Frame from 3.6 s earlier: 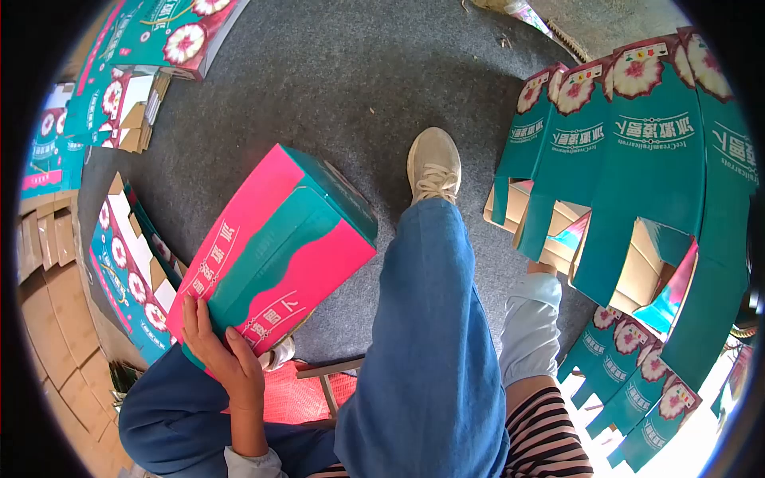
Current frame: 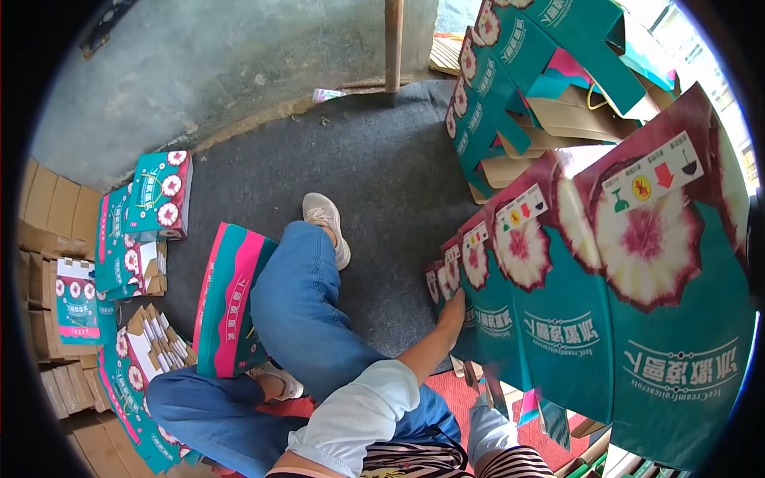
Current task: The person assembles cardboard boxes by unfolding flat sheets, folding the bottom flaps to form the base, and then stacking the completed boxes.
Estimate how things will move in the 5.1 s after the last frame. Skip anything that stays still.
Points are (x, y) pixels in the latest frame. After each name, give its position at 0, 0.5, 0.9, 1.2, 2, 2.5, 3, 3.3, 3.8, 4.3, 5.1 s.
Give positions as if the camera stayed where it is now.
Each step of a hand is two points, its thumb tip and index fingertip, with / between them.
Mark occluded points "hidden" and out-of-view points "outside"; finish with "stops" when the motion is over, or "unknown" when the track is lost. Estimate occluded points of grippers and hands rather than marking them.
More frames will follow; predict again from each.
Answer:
stack of nested teal boxes: (574, 305) (554, 250) (541, 253) (556, 261) (574, 259) (581, 250) (632, 256) stops
left hand: (460, 286)/(464, 295) (495, 275)/(481, 277) (493, 279)/(488, 285) (507, 316)/(494, 282) (366, 340)/(358, 302) (372, 339)/(367, 308) (266, 366)/(246, 350) (220, 362)/(193, 354) (230, 377)/(226, 378) (220, 369)/(228, 361) (230, 349)/(199, 341)

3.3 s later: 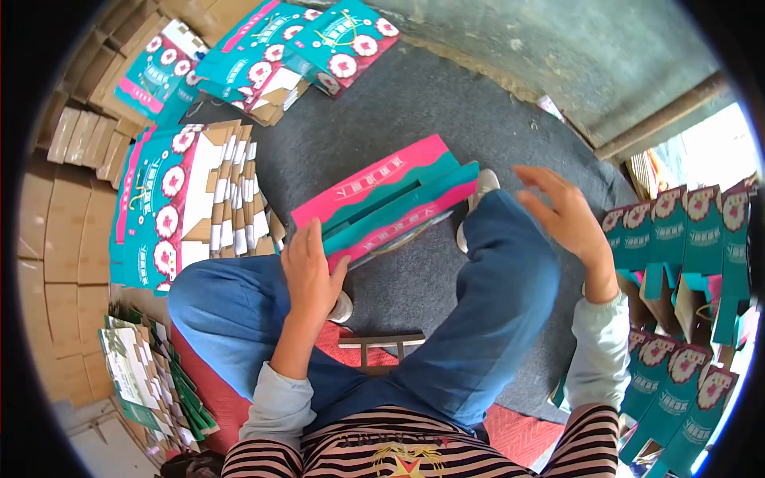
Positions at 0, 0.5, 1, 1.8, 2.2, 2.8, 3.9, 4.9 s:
teal and pink cardboard gift box: (382, 206) (389, 212) (395, 209) (388, 209) (389, 209) (388, 210) (570, 228) (560, 186)
left hand: (344, 258)/(320, 223) (345, 283)/(339, 281) (343, 266)/(347, 261) (361, 251)/(330, 214) (370, 259)/(338, 214) (326, 223)/(318, 223) (534, 235)/(532, 222) (209, 245)/(180, 230)
right hand: (520, 200)/(519, 171) (474, 224)/(456, 196) (457, 227)/(451, 206) (433, 204)/(436, 167) (440, 218)/(430, 176) (443, 185)/(461, 169) (589, 264)/(580, 271) (542, 163)/(537, 156)

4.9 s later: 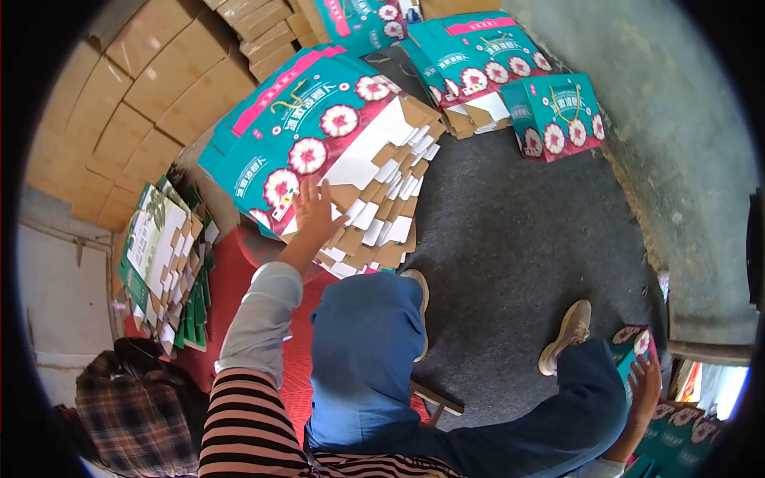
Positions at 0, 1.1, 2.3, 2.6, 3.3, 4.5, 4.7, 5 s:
teal and pink cardboard gift box: (633, 358) (639, 384) stops
teal and pink cardboard gift box: (305, 137) (302, 131) (575, 302) (566, 301) (578, 312) (566, 293) (574, 294) (573, 290)
left hand: (346, 218)/(323, 179) (344, 161)/(341, 152) (608, 280)/(593, 277) (613, 290)/(591, 291) (611, 298)/(601, 286) (566, 275)/(575, 221) (543, 308)/(574, 255) (544, 310)/(572, 261)
right hand: (655, 364)/(652, 351) (574, 395)/(586, 366) (662, 317)/(668, 306) (660, 301)/(660, 291) (633, 338)/(637, 340) (619, 329)/(607, 331) (617, 318)/(609, 319) (618, 311)/(612, 308)

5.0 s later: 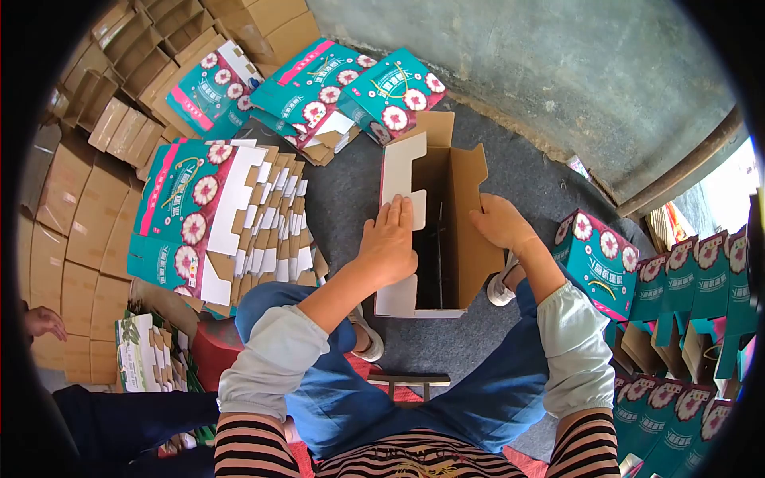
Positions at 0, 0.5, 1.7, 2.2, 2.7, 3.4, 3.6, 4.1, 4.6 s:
teal and pink cardboard gift box: (433, 221) (416, 228) (443, 236) (443, 239) (434, 252) (423, 260) (434, 255) (434, 260) (436, 263)
left hand: (405, 250)/(402, 200) (404, 255)/(399, 203) (432, 300)/(418, 256) (453, 327)/(451, 295) (436, 330)/(439, 300) (416, 305)/(399, 275) (436, 315)/(420, 282) (436, 316)/(422, 286) (330, 273)/(350, 288)
right hand: (473, 210)/(476, 212) (423, 271)/(428, 245) (443, 260)/(452, 230) (479, 171)/(463, 166) (498, 199)/(503, 202) (470, 260)/(459, 220) (474, 286)/(453, 244) (478, 288)/(465, 253) (492, 188)/(502, 188)

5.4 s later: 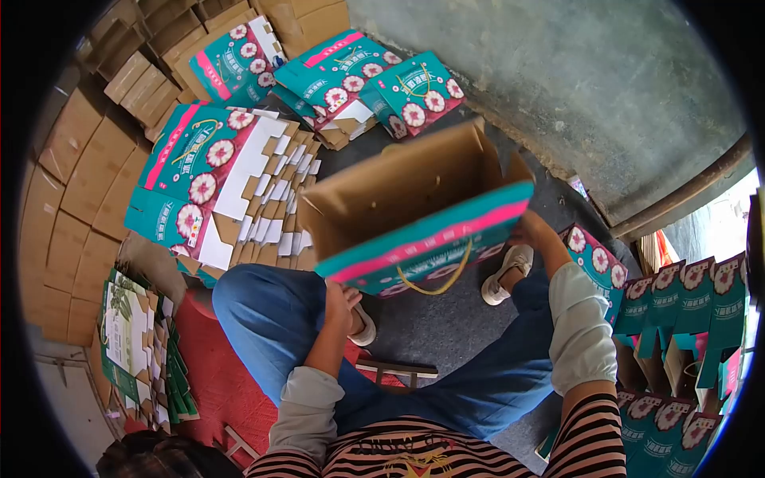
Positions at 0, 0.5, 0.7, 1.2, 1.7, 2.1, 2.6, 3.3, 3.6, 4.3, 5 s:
teal and pink cardboard gift box: (418, 215) (427, 252) (427, 252) (427, 252) (427, 252) (427, 252) (427, 252) (427, 249) (424, 249) (425, 246) (424, 255)
left hand: (333, 267)/(343, 271) (345, 266)/(333, 256) (325, 268)/(265, 208) unknown
right hand: (508, 201)/(499, 213) (507, 190)/(510, 183) (645, 199)/(627, 170) unknown

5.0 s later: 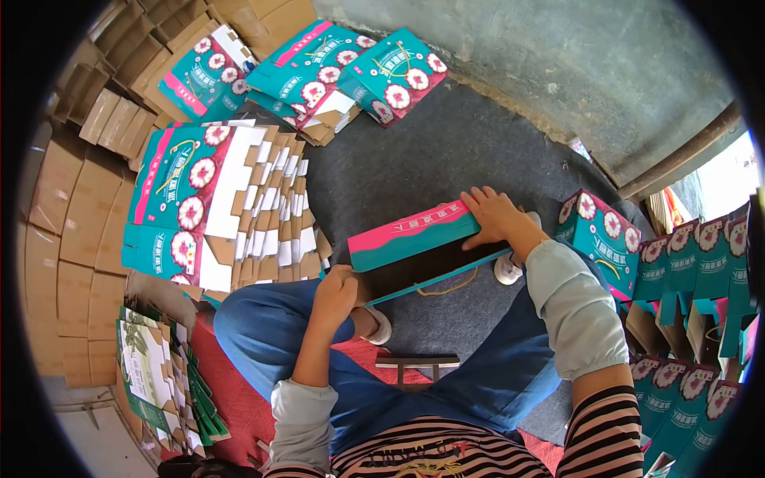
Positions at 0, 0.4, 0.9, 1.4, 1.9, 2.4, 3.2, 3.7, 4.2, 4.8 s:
teal and pink cardboard gift box: (428, 249) (421, 251) (425, 251) (433, 247) (426, 248) (433, 250) (590, 158) (625, 234) (635, 223) (624, 232)
left hand: (349, 278)/(350, 270) (349, 274)/(350, 268) (380, 281)/(373, 268) (381, 282)/(371, 266) (381, 282)/(371, 266) (361, 256)/(351, 262) (508, 196)/(495, 174) (587, 266)/(581, 240) (572, 257)/(566, 235) (423, 306)/(412, 277)
right hand: (468, 246)/(464, 195) (465, 247)/(460, 202) (463, 243)/(459, 205) (497, 202)/(507, 194) (484, 258)/(488, 240) (473, 229)/(496, 199) (635, 199)/(656, 182) (633, 300)/(642, 299) (605, 226)/(606, 214) (578, 235)/(579, 224)

